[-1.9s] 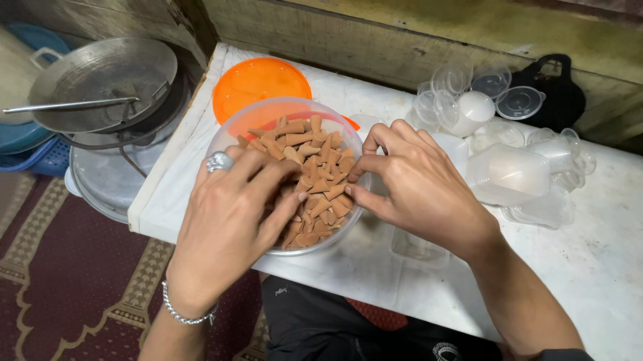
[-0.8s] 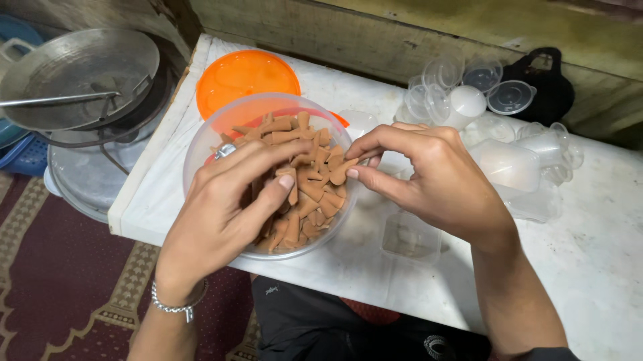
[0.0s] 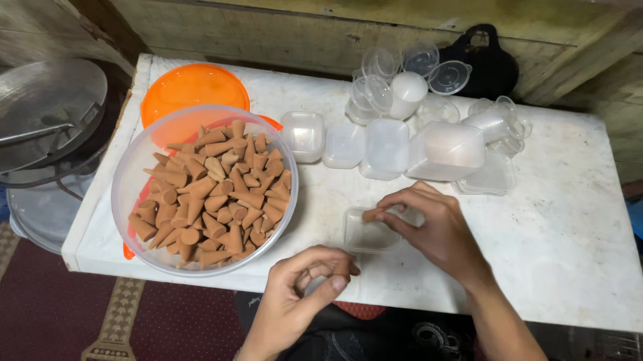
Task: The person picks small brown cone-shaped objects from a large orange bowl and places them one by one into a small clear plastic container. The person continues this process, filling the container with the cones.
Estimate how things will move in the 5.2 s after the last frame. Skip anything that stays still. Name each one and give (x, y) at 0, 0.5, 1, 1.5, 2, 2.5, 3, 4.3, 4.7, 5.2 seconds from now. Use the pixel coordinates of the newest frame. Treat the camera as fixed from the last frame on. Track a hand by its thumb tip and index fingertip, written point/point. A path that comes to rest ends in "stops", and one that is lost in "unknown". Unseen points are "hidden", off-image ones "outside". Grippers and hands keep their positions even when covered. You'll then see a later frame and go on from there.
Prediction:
brown incense cone: (371, 215) (361, 215) (353, 215) stops
brown incense cone: (353, 269) (334, 243) (343, 235) (363, 228) (374, 218) (364, 217) (360, 216) hidden hidden hidden
left hand: (346, 278)/(351, 266) (337, 249)/(338, 243) (344, 239)/(342, 234) (363, 234)/(361, 231) (364, 258)/(352, 200) (366, 255)/(351, 203) (364, 255)/(350, 203) (280, 287)/(274, 263) (216, 211)/(214, 191) (222, 209)/(212, 211)
right hand: (376, 218)/(378, 212) (355, 223)/(355, 223) (359, 227)/(354, 213) (360, 243)/(363, 224) (373, 228)/(369, 219) (367, 225)/(363, 216) (363, 223)/(364, 220) (350, 216)/(359, 215) (310, 207)/(320, 205) (247, 205)/(254, 189)

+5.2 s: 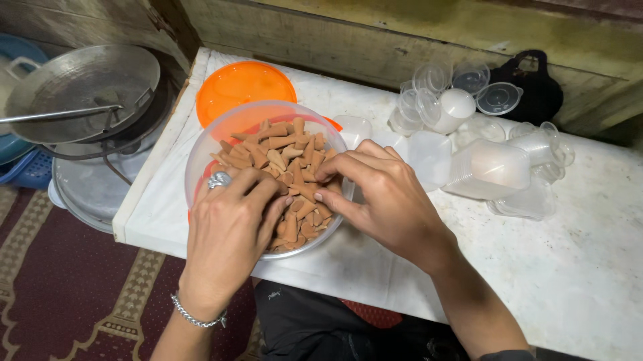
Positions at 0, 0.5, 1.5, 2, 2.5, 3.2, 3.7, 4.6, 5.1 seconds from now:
brown incense cone: hidden (303, 189) (346, 183) (441, 207) (431, 229) (418, 227) stops
brown incense cone: hidden hidden (312, 208) (426, 244) hidden hidden hidden (415, 220) hidden
left hand: (287, 197)/(276, 198) (283, 195)/(280, 196) (307, 211)/(298, 203) (421, 248)/(428, 242) (419, 226)/(418, 228) (414, 225)/(410, 225) (415, 223)/(410, 221) (415, 226)/(415, 218) (393, 217)/(402, 208)
right hand: (316, 195)/(323, 181) (300, 195)/(304, 189) (344, 188)/(346, 173) (446, 210)/(450, 203) (438, 232)/(433, 226) (426, 232)/(422, 227) stops

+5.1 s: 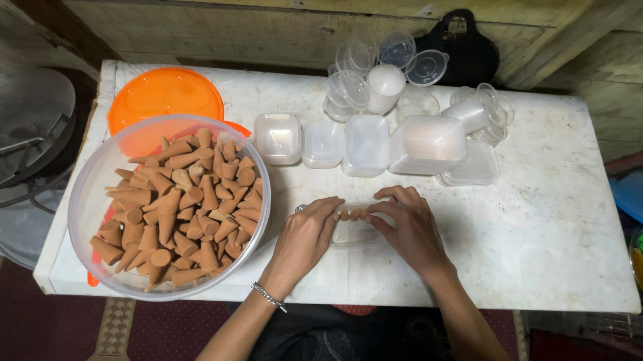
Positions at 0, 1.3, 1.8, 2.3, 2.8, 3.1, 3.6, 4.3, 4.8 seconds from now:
brown incense cone: (364, 214) (349, 218) (349, 218) (349, 218) (349, 218) (349, 218) (349, 218) (349, 218) hidden
brown incense cone: hidden hidden hidden hidden hidden (216, 195) (238, 191) (319, 203) (353, 214)
brown incense cone: hidden hidden hidden hidden hidden hidden (180, 198) (309, 248) (353, 230)
left hand: (334, 214)/(343, 202) (220, 274)/(208, 271) (187, 242)/(163, 221) (196, 188)/(189, 185) (209, 193)/(198, 187) (205, 206)/(199, 203) (189, 202)/(186, 173) (304, 248)/(307, 245) (347, 238)/(350, 234)
right hand: (371, 219)/(367, 214) (314, 198)/(316, 188) (243, 198)/(240, 184) (219, 187)/(209, 170) (220, 188)/(221, 180) (217, 193)/(217, 185) (247, 189)/(250, 182) (328, 203)/(328, 193) (361, 213)/(363, 209)

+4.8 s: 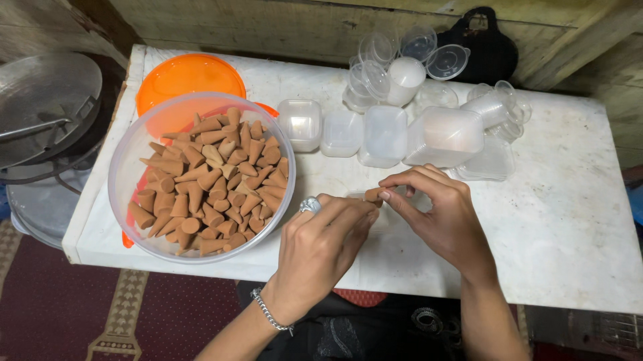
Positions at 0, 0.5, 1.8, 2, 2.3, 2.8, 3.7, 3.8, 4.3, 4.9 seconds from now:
brown incense cone: (374, 195) (386, 201) (378, 206) (362, 209) (363, 210) (358, 210) stops
brown incense cone: (376, 206) (362, 204) hidden hidden hidden hidden (346, 210) stops
left hand: (370, 214)/(373, 209) (361, 213)/(365, 207) (354, 207)/(354, 206) (351, 210)/(352, 210) (353, 210)/(353, 204) (346, 211)/(351, 199) (345, 215)/(345, 194) (343, 215)/(342, 193) (342, 217)/(341, 193) (342, 222)/(338, 197)
right hand: (382, 193)/(383, 190) (396, 202)/(391, 197) (386, 212)/(383, 208) (368, 212)/(364, 208) (363, 211)/(362, 210) (360, 211)/(357, 209) (362, 216)/(364, 208) (363, 216)/(367, 209) (358, 209)/(355, 208) (361, 214)/(360, 207)

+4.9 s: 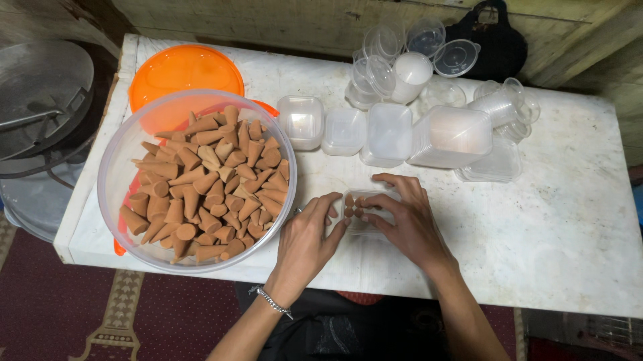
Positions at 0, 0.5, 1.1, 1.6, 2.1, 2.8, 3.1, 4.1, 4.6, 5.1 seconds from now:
brown incense cone: hidden hidden hidden hidden hidden (254, 179) (263, 172) (383, 199) (396, 210) (372, 223)
brown incense cone: hidden hidden hidden hidden hidden hidden hidden (376, 211) (380, 204) (359, 221)
left hand: (344, 225)/(341, 198) (349, 270)/(345, 248) (242, 264)/(224, 256) (207, 167)/(207, 141) (222, 148)/(220, 135) (215, 155)/(217, 157) (219, 163)/(221, 160) (368, 215)/(368, 210) (374, 216)/(379, 205) (358, 219)/(359, 216)
right hand: (364, 216)/(363, 208) (372, 210)/(372, 199) (302, 196)/(299, 184) (265, 170)/(257, 157) (262, 176)/(263, 163) (264, 176)/(269, 167) (278, 171)/(280, 164) (397, 202)/(401, 196) (408, 211)/(407, 209) (381, 220)/(376, 218)

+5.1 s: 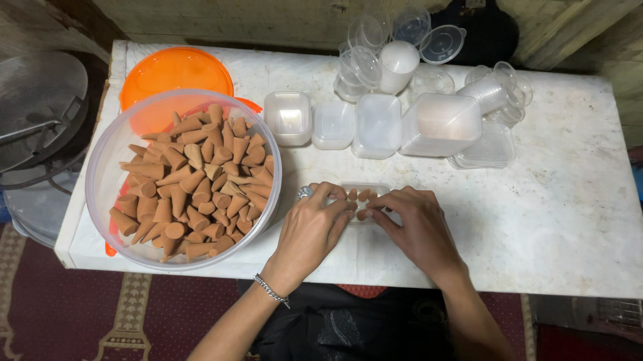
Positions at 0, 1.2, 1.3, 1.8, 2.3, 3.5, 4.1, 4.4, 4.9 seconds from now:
brown incense cone: (364, 215) (353, 215) (352, 216) hidden hidden hidden (348, 218) stops
brown incense cone: (351, 214) (340, 215) (339, 216) hidden hidden hidden (337, 219) stops
brown incense cone: hidden hidden hidden hidden hidden (259, 186) (358, 194) (363, 203) (363, 206)
brown incense cone: hidden hidden hidden hidden hidden (183, 121) (226, 174) (294, 214) (346, 238)
left hand: (350, 212)/(350, 209) (340, 215)/(345, 210) (341, 220)/(345, 215) (264, 267)/(262, 258) (167, 171)/(147, 147) (167, 127)/(163, 119) (205, 169)/(201, 171) (276, 219)/(275, 219) (333, 240)/(333, 242)
right hand: (373, 212)/(368, 209) (356, 211)/(356, 213) (361, 210)/(362, 210) (329, 196)/(331, 186) (220, 132)/(221, 110) (272, 180)/(278, 176) (371, 194)/(371, 190) (372, 208)/(370, 202) (365, 211)/(361, 202)

